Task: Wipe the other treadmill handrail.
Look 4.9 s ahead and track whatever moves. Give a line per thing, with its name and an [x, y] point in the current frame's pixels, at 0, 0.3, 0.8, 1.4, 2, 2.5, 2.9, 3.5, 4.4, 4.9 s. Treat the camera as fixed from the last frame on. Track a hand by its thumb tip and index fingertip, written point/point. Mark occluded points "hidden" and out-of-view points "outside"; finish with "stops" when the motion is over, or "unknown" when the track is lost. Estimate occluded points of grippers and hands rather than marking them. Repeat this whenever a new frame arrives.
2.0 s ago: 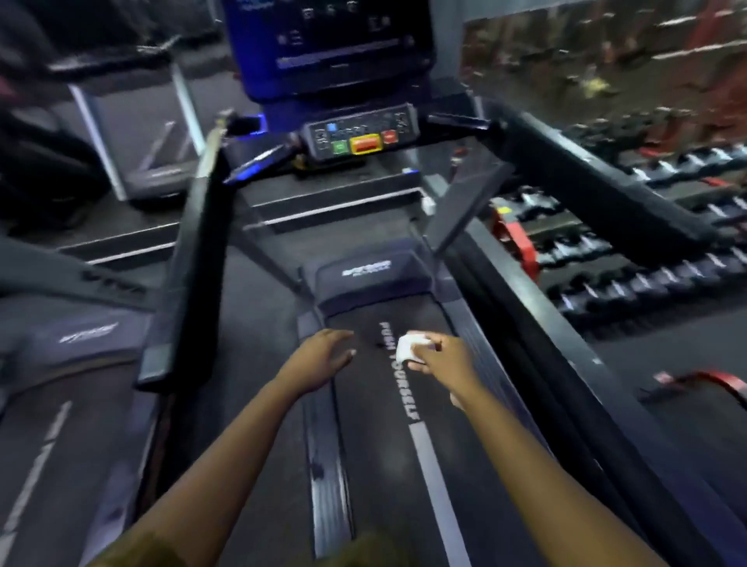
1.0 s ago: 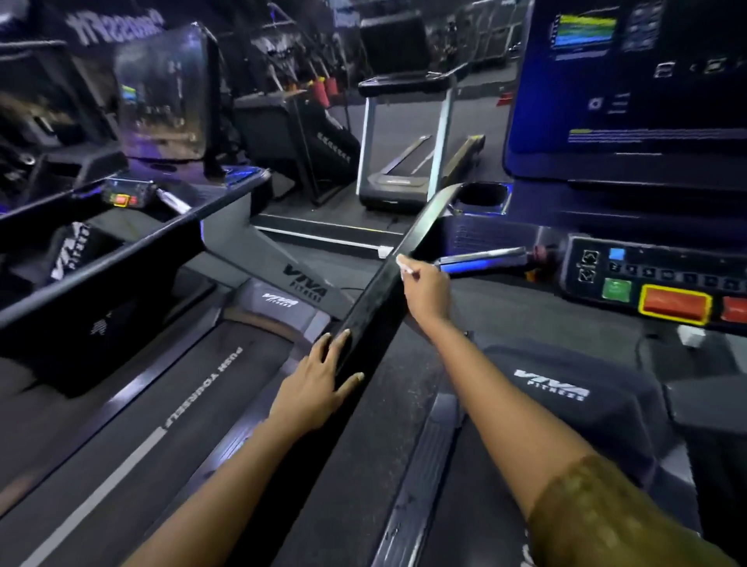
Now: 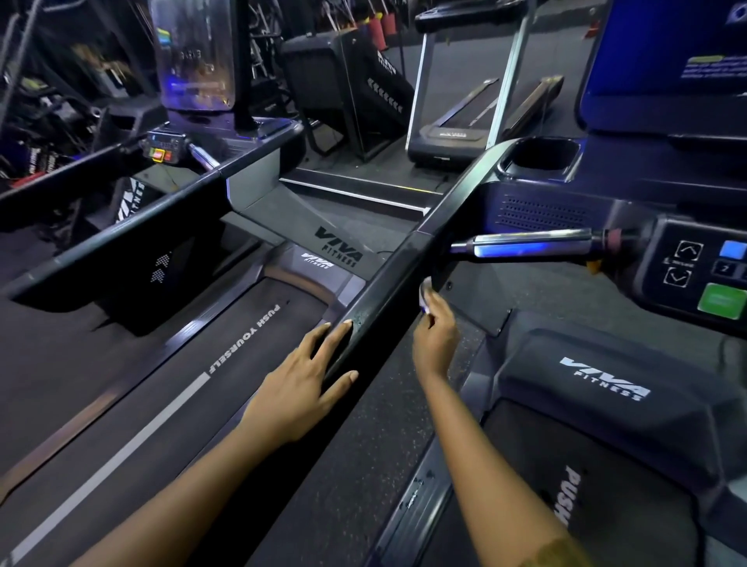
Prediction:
small white wipe: [425, 293] [435, 277] [379, 348] [406, 339] [404, 306] [411, 314] [335, 368] [329, 357] [374, 407] [378, 381]
left hand: [356, 375]/[351, 314] [356, 375]/[351, 314] [355, 373]/[351, 316] [354, 372]/[351, 316] [353, 368]/[351, 316] [316, 399]/[316, 341] [310, 411]/[307, 353] [307, 407]/[308, 352] [289, 433]/[295, 370] [291, 431]/[295, 369]
right hand: [424, 318]/[424, 291] [434, 297]/[434, 270] [393, 360]/[392, 329] [401, 356]/[408, 328] [400, 328]/[402, 300] [415, 335]/[413, 304] [334, 390]/[324, 362] [330, 378]/[318, 356] [382, 414]/[389, 380] [374, 395]/[382, 365]

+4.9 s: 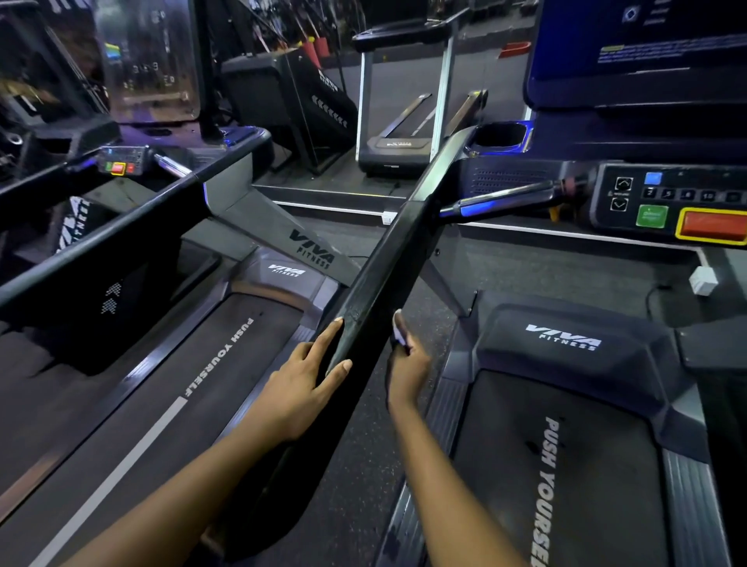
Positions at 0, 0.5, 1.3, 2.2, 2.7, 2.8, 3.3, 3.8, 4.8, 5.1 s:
small white wipe: [398, 329] [421, 291] [392, 294] [335, 341] [398, 342] [379, 343] [380, 387] [368, 395] [350, 429] [364, 388]
left hand: [347, 357]/[339, 309] [347, 355]/[340, 308] [346, 352]/[339, 309] [296, 432]/[287, 376] [294, 431]/[287, 376] [294, 430]/[285, 376] [291, 433]/[286, 378] [292, 433]/[286, 379] [285, 431]/[285, 382] [285, 428]/[285, 379]
right hand: [395, 342]/[399, 315] [423, 305]/[419, 279] [395, 319]/[392, 288] [341, 363]/[332, 339] [402, 363]/[391, 328] [387, 366]/[382, 330] [385, 402]/[383, 365] [367, 400]/[358, 397] [350, 454]/[347, 409] [363, 418]/[360, 381]

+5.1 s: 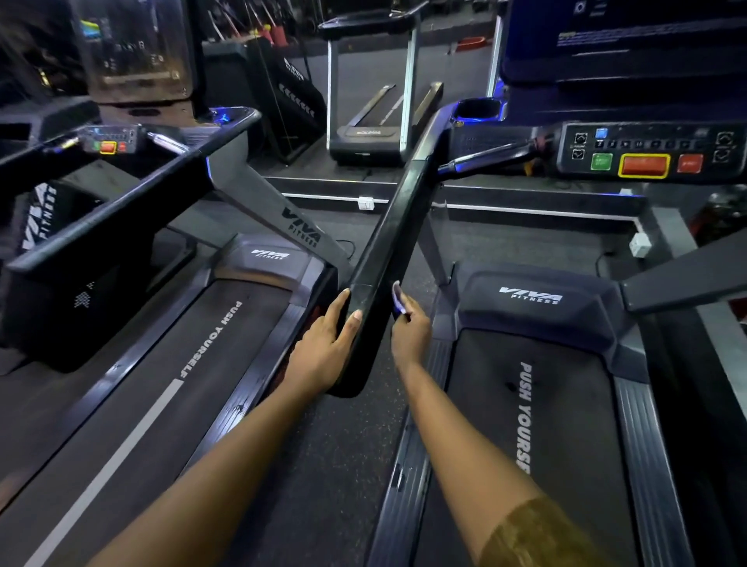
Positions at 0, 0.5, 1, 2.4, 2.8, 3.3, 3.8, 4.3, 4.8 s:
small white wipe: [398, 298] [388, 358] [377, 374] [374, 265] [347, 349] [399, 359] [616, 389] outside outside
left hand: [356, 309]/[346, 283] [356, 310]/[346, 285] [355, 308]/[344, 284] [326, 318]/[331, 304] [327, 318]/[334, 307] [336, 339]/[335, 295] [561, 349]/[576, 328] [743, 327]/outside outside
right hand: [399, 321]/[394, 294] [393, 377]/[392, 341] [381, 382]/[371, 367] [383, 287]/[366, 272] [362, 369]/[341, 348] [407, 368]/[407, 341] [630, 396]/[625, 374] outside outside

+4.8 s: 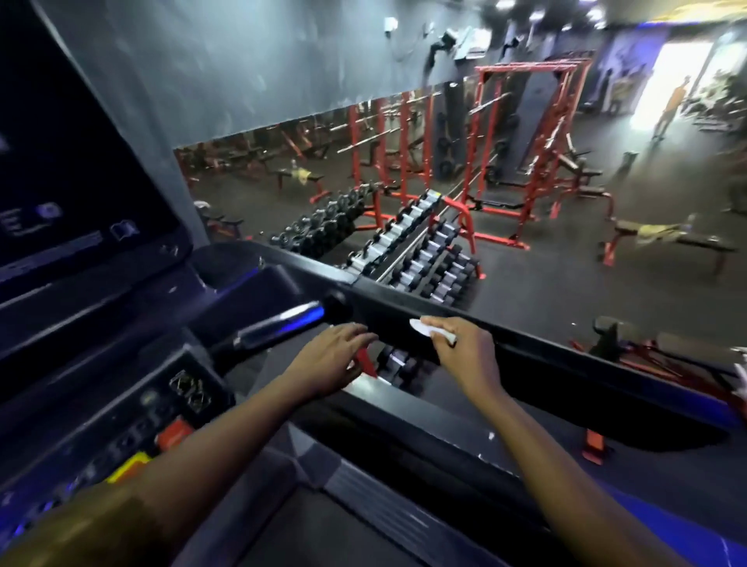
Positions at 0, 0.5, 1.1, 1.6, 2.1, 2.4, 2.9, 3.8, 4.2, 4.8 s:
small white wipe: [430, 330] [368, 279] [374, 283] [468, 321] [479, 318] [524, 333] [568, 357] [691, 385] [635, 371] [679, 380]
left hand: [359, 362]/[367, 335] [349, 321]/[352, 290] [352, 328]/[359, 281] [380, 326]/[398, 282] [400, 343]/[418, 297] [406, 343]/[421, 296] [477, 378]/[505, 331] [540, 387]/[569, 350] [545, 393]/[572, 351] [616, 399]/[639, 355]
right hand: [434, 330]/[421, 315] [369, 293]/[366, 273] [379, 293]/[375, 275] [474, 361]/[462, 321] [482, 353]/[473, 321] [519, 360]/[510, 318] [576, 407]/[569, 349] [704, 433]/[695, 374] [644, 428]/[638, 373] [681, 415]/[682, 370]

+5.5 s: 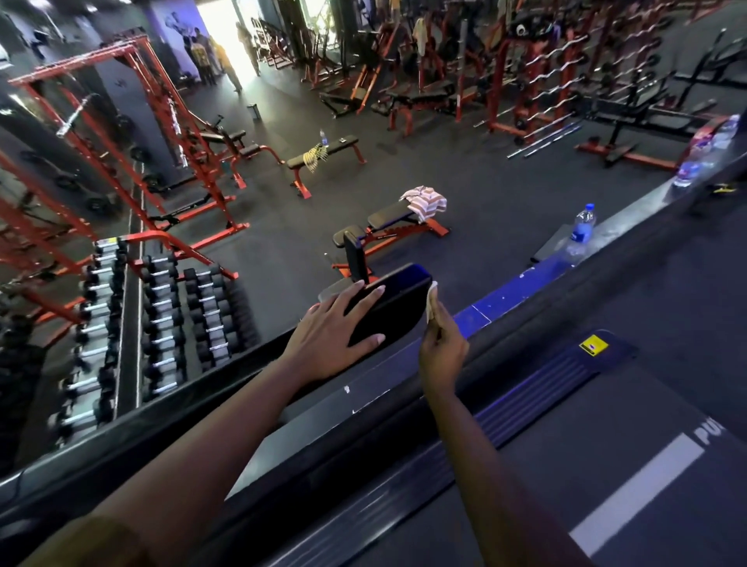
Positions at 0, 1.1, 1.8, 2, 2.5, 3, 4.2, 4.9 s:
small white wipe: [431, 299] [409, 345] [429, 295] [392, 304] [426, 293] [356, 345] [334, 343] [362, 349]
left hand: [383, 335]/[380, 280] [338, 356]/[350, 300] [338, 353]/[350, 301] [340, 354]/[350, 300] [339, 355]/[351, 301] [286, 373]/[303, 322] [234, 397]/[254, 349] [238, 394]/[254, 344]
right hand: [435, 321]/[439, 287] [401, 352]/[409, 332] [423, 324]/[435, 298] [376, 328]/[388, 307] [419, 323]/[427, 293] [357, 372]/[359, 341] [321, 372]/[333, 341] [350, 370]/[363, 339]

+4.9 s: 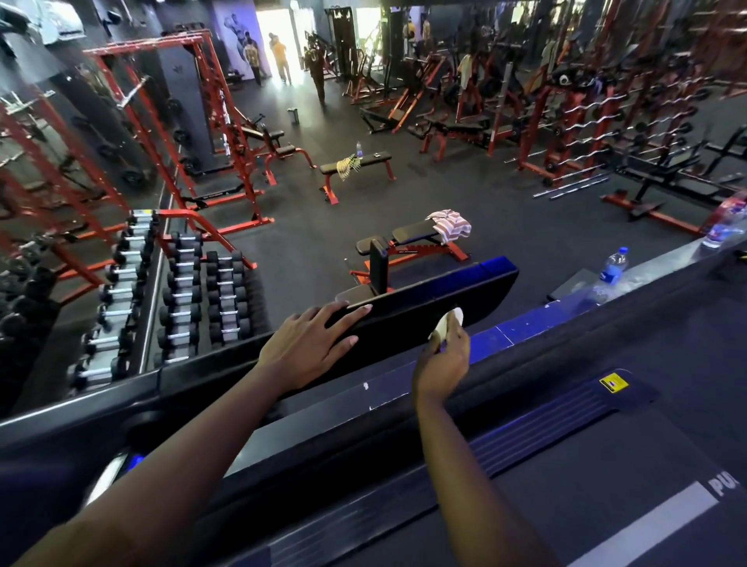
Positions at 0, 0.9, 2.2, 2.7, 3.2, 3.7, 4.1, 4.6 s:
small white wipe: [448, 323] [424, 345] [336, 354] [305, 343] [385, 344] [296, 393] [263, 394] [194, 403]
left hand: [354, 336]/[367, 297] [309, 354]/[312, 319] [252, 376]/[252, 339] [251, 380]/[254, 338] [252, 380]/[254, 337] [252, 384]/[253, 340] [193, 430]/[167, 373] [141, 503]/[102, 447]
right hand: [436, 340]/[449, 314] [412, 357]/[426, 341] [340, 369]/[342, 360] [296, 364]/[298, 345] [375, 359]/[388, 344] [287, 411]/[296, 391] [270, 401]/[262, 385] [213, 395]/[201, 394]

